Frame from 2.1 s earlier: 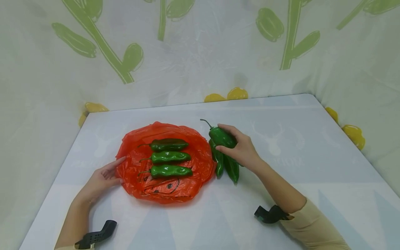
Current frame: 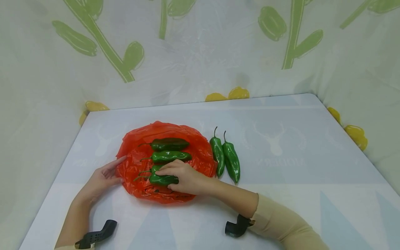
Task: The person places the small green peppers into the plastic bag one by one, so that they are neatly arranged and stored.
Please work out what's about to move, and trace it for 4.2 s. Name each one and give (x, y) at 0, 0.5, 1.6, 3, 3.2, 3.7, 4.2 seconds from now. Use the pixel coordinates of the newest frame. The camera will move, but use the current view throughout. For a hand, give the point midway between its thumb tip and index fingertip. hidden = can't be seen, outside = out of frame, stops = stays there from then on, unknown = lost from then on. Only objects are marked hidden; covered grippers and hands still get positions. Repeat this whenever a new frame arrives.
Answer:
right hand: (160, 182) (160, 181) (169, 173) (214, 149) (219, 145) (223, 144) (224, 149)

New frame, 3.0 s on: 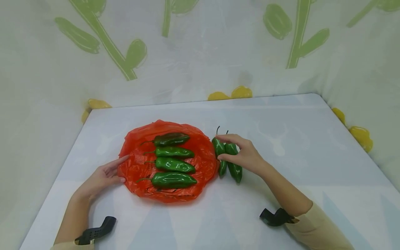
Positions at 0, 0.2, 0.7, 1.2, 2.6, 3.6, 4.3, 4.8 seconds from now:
green pepper: (234, 162) (234, 162) (234, 162) (234, 162) (238, 150) (226, 143) (206, 137) (184, 141)
right hand: (217, 148) (222, 145) (226, 144) (227, 149) (230, 140) (218, 135) (196, 133) (176, 140)

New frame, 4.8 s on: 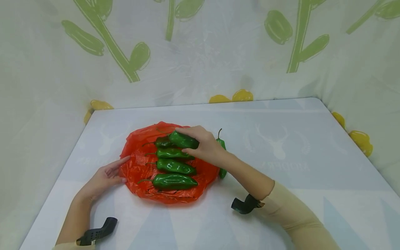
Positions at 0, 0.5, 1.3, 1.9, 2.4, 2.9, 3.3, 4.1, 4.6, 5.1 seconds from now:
green pepper: (186, 142) (175, 146) (176, 148) (177, 147) (185, 147) stops
right hand: (178, 141) (167, 145) (166, 148) (164, 151) (173, 145) (195, 132) (208, 132) (218, 139) (216, 146) (217, 144)

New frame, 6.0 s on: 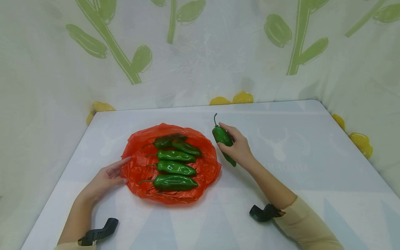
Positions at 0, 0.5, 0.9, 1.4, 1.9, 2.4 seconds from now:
green pepper: (224, 144) (212, 138) (199, 139) (183, 148) (175, 159) (175, 160)
right hand: (217, 134) (204, 128) (189, 131) (172, 144) (168, 155) (167, 156)

